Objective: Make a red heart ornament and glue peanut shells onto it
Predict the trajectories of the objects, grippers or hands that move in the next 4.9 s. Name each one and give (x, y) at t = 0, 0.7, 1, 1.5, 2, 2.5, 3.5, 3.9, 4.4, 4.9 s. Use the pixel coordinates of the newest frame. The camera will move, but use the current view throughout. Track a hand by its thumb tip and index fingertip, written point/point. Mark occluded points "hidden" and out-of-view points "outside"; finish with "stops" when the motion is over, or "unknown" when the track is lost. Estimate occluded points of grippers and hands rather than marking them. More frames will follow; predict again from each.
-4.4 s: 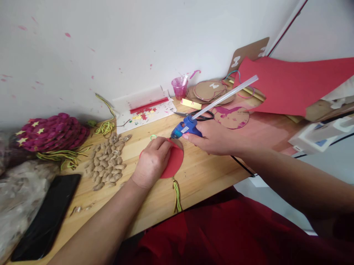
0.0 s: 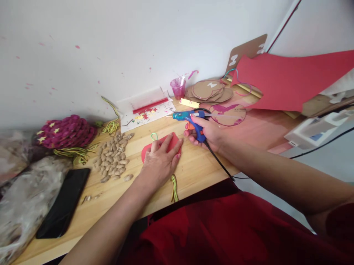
red paper and cardboard ornament with tassel: (166, 148) (166, 149) (165, 148) (166, 148) (157, 153) (165, 149) (157, 155) (160, 152) stops
left hand: (179, 154)/(183, 140) (174, 151)/(169, 138) (178, 148)/(170, 135) (180, 148)/(168, 134) (181, 148)/(178, 135) (177, 153)/(168, 135) (193, 166)/(186, 145) (180, 153)/(173, 136) (179, 160)/(177, 145) (183, 149)/(173, 133)

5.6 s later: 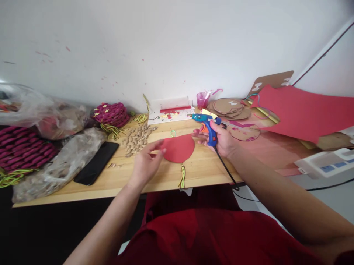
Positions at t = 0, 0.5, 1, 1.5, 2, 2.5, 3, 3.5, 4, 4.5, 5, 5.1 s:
blue hot glue gun: (208, 123) (208, 125) (210, 124) (211, 123) (207, 126) (210, 126) (208, 128) (209, 125) (203, 132) (206, 128) (190, 138) (188, 138)
red paper and cardboard ornament with tassel: (178, 148) (182, 149) (179, 163) (185, 156) (184, 154) (181, 157) (180, 156) (185, 157) (186, 159) (184, 158) (181, 162) (181, 163)
left hand: (168, 151)/(165, 143) (168, 151)/(161, 140) (166, 150)/(165, 151) (179, 136)/(185, 135) (169, 163)/(168, 146) (160, 155)/(163, 142) (164, 155)/(169, 143) (171, 151)/(177, 138) (178, 151)/(187, 142) (172, 157)/(179, 156) (170, 163)/(177, 162) (170, 164)/(178, 162)
right hand: (209, 121)/(202, 127) (208, 122)/(202, 130) (210, 121)/(204, 130) (210, 120)/(205, 128) (204, 124)/(202, 131) (207, 123)/(204, 131) (205, 125)/(203, 134) (208, 123)/(203, 132) (204, 129)/(201, 142) (201, 128)/(197, 132) (187, 143)/(192, 151) (185, 143)/(191, 151)

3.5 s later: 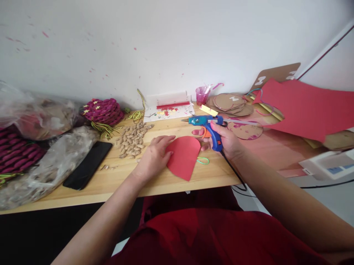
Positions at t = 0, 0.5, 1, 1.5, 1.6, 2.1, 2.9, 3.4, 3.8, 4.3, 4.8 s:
blue hot glue gun: (210, 124) (202, 131) (206, 127) (188, 137) (187, 137) (182, 138) (181, 138) (182, 138) (186, 139) (193, 142) (200, 144)
red paper and cardboard ornament with tassel: (183, 157) (184, 160) (182, 159) (179, 163) stops
left hand: (168, 151)/(175, 137) (176, 152)/(185, 142) (169, 157)/(177, 157) (166, 165)/(175, 163) (166, 165)/(175, 164) (166, 167)/(174, 166) (167, 167)/(174, 166) (167, 167)/(174, 165) (167, 167)/(174, 165) (167, 167)/(174, 164) (166, 167)/(175, 161)
right hand: (208, 121)/(202, 130) (204, 128)/(200, 142) (201, 126)/(196, 131) (185, 143)/(191, 151) (183, 143)/(189, 151) (179, 145)/(190, 152) (179, 145)/(191, 150) (181, 144)/(193, 151) (185, 147)/(197, 153) (191, 148)/(204, 155) (198, 151)/(209, 157)

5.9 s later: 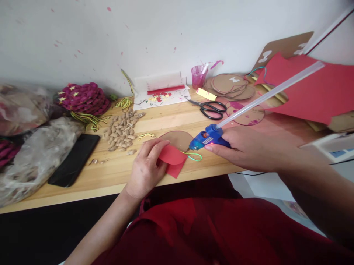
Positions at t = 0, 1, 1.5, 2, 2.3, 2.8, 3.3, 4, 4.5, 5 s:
blue hot glue gun: (209, 137) (203, 119) stops
left hand: (161, 155)/(169, 142) (167, 156)/(167, 142) (177, 157)/(167, 140) (188, 161)/(172, 140) (192, 165)/(183, 144) (186, 165)/(189, 147) (191, 170)/(189, 150) (180, 161)/(178, 142) (181, 158)/(170, 137) (182, 160)/(182, 146)
right hand: (207, 145)/(229, 153) (199, 114)/(192, 121) (200, 115)/(196, 120) (200, 116)/(195, 118) (201, 117)/(195, 118) (202, 117)/(196, 118) (199, 116)/(195, 120) stops

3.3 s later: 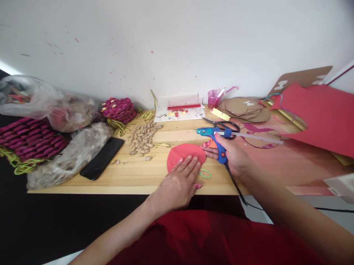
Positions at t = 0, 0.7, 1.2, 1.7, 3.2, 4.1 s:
left hand: (200, 184)/(201, 164) (191, 174)/(190, 155) (192, 171)/(184, 149) (193, 173)/(194, 159) (183, 163)/(180, 146) (192, 175)/(200, 171)

